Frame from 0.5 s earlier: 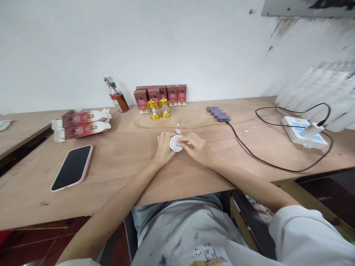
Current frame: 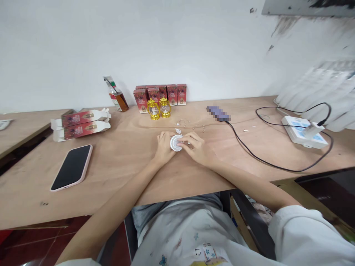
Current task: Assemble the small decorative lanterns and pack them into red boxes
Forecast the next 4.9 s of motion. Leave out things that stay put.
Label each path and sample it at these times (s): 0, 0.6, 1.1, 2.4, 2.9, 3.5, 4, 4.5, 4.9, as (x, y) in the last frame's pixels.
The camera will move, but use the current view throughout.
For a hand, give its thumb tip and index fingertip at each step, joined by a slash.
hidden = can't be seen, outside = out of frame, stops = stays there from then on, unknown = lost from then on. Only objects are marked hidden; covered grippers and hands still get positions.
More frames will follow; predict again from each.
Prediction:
small white lantern: (176, 143) (176, 143) (177, 144) (177, 146) (175, 144) (161, 136) (162, 136) (169, 140) (171, 142)
small white battery cover: hidden hidden hidden hidden hidden hidden (178, 126) (178, 142) (175, 145)
left hand: (179, 143)/(176, 138) (180, 144)/(176, 139) (180, 144)/(177, 139) (179, 145)/(177, 141) (176, 143)/(175, 139) (160, 137)/(159, 132) (161, 137)/(160, 132) (171, 140)/(168, 136) (174, 141)/(171, 137)
right hand: (179, 144)/(177, 143) (178, 144)/(179, 143) (179, 141)/(181, 143) (179, 146)/(179, 142) (181, 142)/(181, 140) (179, 125)/(180, 126) (178, 126)/(180, 128) (177, 142)/(177, 145) (176, 144)/(176, 147)

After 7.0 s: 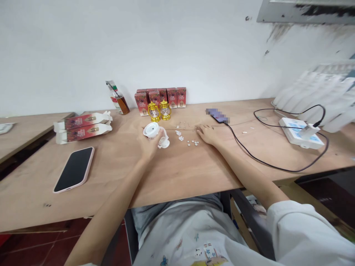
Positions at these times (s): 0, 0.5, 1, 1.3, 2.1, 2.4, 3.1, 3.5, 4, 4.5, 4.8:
small white lantern: (156, 135) (157, 133) (161, 134) (161, 133) (162, 134) (162, 134) (168, 140) stops
left hand: (162, 130)/(151, 127) (149, 130)/(150, 131) (153, 132)/(155, 131) (153, 132)/(155, 131) (154, 132)/(155, 132) (155, 132)/(156, 132) (163, 135)/(162, 136) stops
right hand: (199, 130)/(197, 126) (208, 132)/(203, 129) (208, 123)/(204, 123) (202, 127)/(198, 127) (203, 139)/(195, 129) (198, 140)/(195, 128) (181, 145)/(179, 132) stops

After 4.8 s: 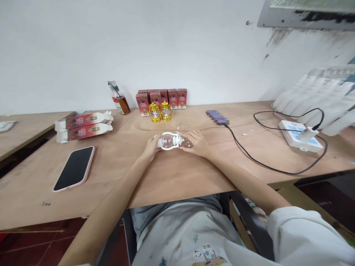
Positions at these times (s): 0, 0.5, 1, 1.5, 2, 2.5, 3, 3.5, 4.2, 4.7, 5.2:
red cardboard lantern box: (84, 132) (84, 132) (84, 132) (84, 132) (84, 132) (84, 132) (84, 132) (84, 132) (97, 133) (138, 137) (142, 141)
left hand: (164, 135)/(164, 137) (164, 135)/(166, 137) (164, 135)/(167, 137) (164, 135)/(167, 137) (163, 134)/(166, 136) (173, 141)/(168, 135) (174, 145)/(169, 138) (129, 134)/(129, 130) (115, 132)/(116, 134) (138, 140)/(138, 144) (141, 149)/(141, 152)
right hand: (180, 147)/(179, 135) (181, 147)/(178, 135) (180, 149)/(178, 136) (181, 149)/(180, 137) (182, 148)/(182, 138) (187, 139)/(187, 131) (178, 150)/(169, 146) (175, 158)/(173, 158) (175, 160)/(175, 162) (156, 158)/(151, 149) (156, 156)/(151, 151)

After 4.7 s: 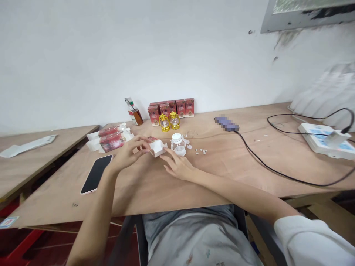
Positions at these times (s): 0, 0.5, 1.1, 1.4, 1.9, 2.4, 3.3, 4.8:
red cardboard lantern box: (149, 146) (152, 150) (154, 150) (159, 149) (158, 151) (160, 152) (151, 159) (152, 153)
left hand: (149, 149)/(150, 152) (152, 157)/(152, 159) (161, 155)/(158, 147) (166, 158)/(162, 147) (169, 162)/(168, 147) (170, 160)/(171, 149) (166, 158)/(164, 154) (156, 148)/(144, 133)
right hand: (166, 165)/(161, 156) (166, 163)/(162, 158) (169, 159)/(167, 148) (172, 157)/(170, 151) (174, 154)/(171, 151) (173, 153)/(173, 153) (175, 151)/(170, 152) (163, 173)/(159, 173)

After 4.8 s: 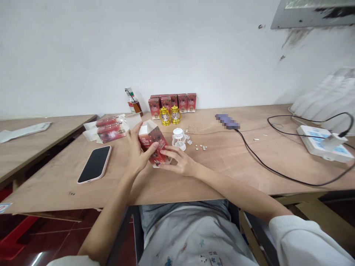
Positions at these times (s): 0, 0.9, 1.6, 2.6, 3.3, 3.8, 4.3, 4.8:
small white lantern: (179, 140) (183, 138) (156, 126) (161, 132) hidden hidden hidden hidden
red cardboard lantern box: (154, 145) (162, 146) (169, 151) (169, 150) (171, 149) (173, 154) stops
left hand: (157, 141)/(145, 125) (167, 150)/(153, 132) (172, 153)/(160, 133) (173, 153)/(158, 130) (174, 155)/(170, 133) (176, 160)/(172, 135) (176, 159)/(172, 140) (176, 158)/(166, 134)
right hand: (163, 167)/(158, 166) (177, 144)/(183, 131) (153, 125)/(165, 101) (164, 139)/(162, 123) (180, 131)/(172, 132) (171, 142)/(170, 120) (173, 143)/(162, 138) (174, 156)/(164, 147)

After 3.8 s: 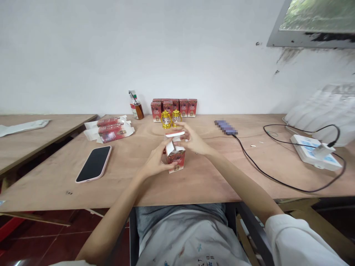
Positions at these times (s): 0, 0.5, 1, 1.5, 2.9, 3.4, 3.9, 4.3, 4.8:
red cardboard lantern box: (175, 156) (176, 155) (174, 154) (185, 142) (184, 109) hidden hidden hidden hidden
right hand: (173, 144)/(173, 124) (176, 145)/(166, 140) (177, 158)/(167, 149) (182, 152)/(185, 132) (184, 110)/(183, 109) (194, 152)/(197, 140) (186, 147)/(188, 138) (188, 148)/(187, 144) (189, 147)/(188, 147)

